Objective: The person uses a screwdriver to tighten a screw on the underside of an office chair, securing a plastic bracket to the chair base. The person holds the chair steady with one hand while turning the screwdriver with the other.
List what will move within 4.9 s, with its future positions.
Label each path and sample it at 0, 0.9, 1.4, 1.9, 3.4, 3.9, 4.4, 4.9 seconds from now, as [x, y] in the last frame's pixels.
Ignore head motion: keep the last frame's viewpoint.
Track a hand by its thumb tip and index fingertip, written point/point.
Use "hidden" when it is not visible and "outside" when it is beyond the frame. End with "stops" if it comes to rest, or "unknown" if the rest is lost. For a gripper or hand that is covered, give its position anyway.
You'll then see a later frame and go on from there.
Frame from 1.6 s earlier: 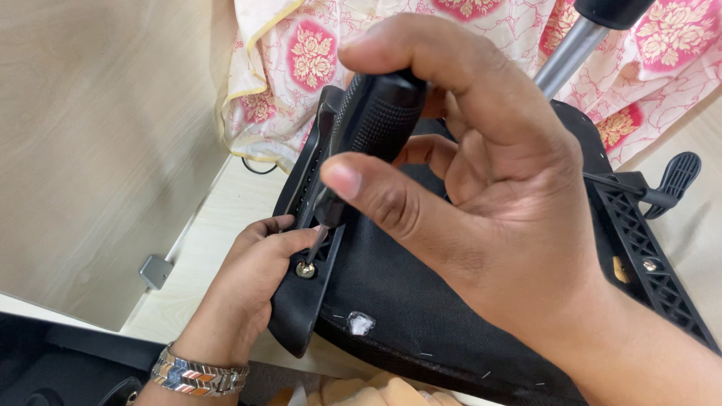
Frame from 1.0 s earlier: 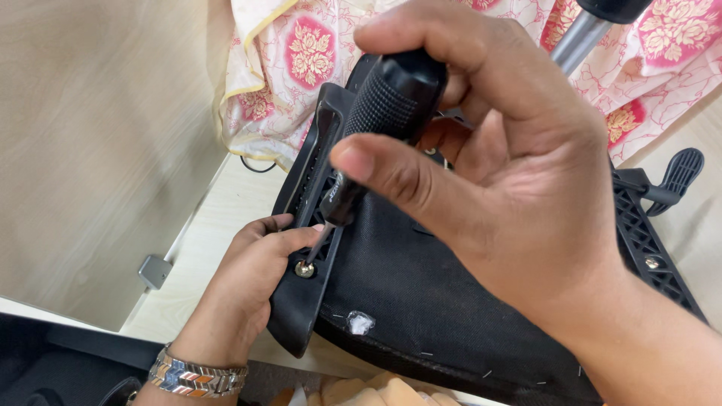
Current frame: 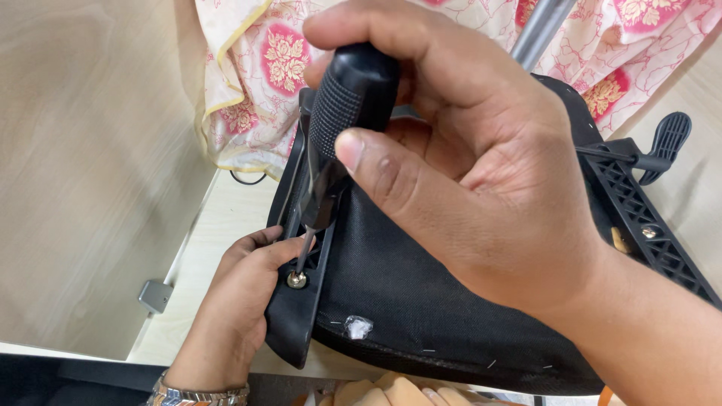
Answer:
black-handled screwdriver: [332, 158] [337, 161] [327, 149] [332, 148] [352, 150] [346, 155] [345, 158] [344, 150]
right hand: [343, 149]/[336, 35] [332, 166]/[320, 49] [334, 154]/[326, 33] [324, 142]/[329, 44] [368, 145]/[371, 22] [385, 145]/[360, 38] [372, 146]/[347, 53] [370, 130]/[350, 30]

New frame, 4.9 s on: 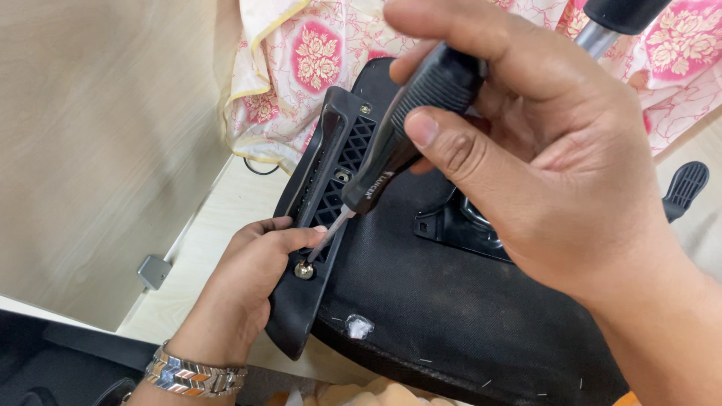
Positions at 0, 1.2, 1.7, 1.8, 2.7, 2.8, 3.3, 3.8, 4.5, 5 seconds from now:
black-handled screwdriver: [390, 147] [405, 147] [408, 149] [405, 150] [409, 144] [407, 143] [411, 143] [396, 147] [383, 153] [382, 156]
left hand: [317, 227]/[294, 226] [321, 230]/[314, 227] [320, 230]/[315, 226] [321, 229]/[317, 227] [317, 226]/[301, 227] [317, 229]/[305, 225] [314, 224]/[303, 226] [315, 226]/[304, 227] [319, 226]/[297, 227] [319, 227]/[297, 224]
right hand: [420, 130]/[417, 31] [415, 151]/[423, 29] [397, 162]/[413, 47] [407, 157]/[412, 33] [427, 142]/[435, 46] [422, 146]/[431, 48] [427, 138]/[435, 34] [406, 148]/[422, 38] [399, 160]/[413, 51] [400, 143]/[400, 55]

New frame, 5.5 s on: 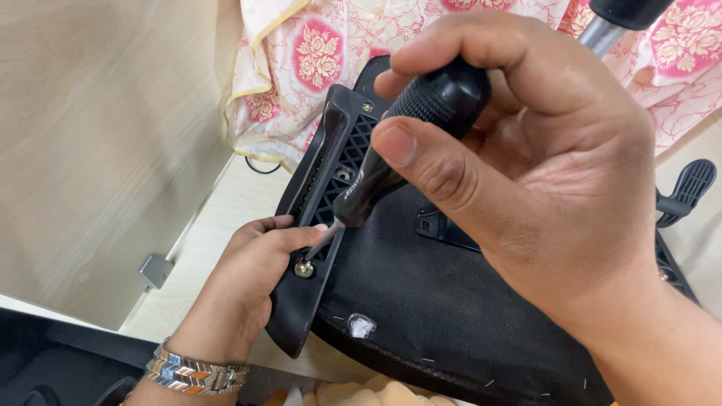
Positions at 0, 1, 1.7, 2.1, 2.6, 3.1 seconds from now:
black-handled screwdriver: [389, 158] [416, 161] [391, 160] [390, 168] [382, 163] [392, 166]
right hand: [407, 139]/[418, 61] [410, 147]/[421, 71] [425, 179]/[429, 66] [417, 179]/[420, 88] [394, 167]/[404, 60] [398, 176]/[438, 81]

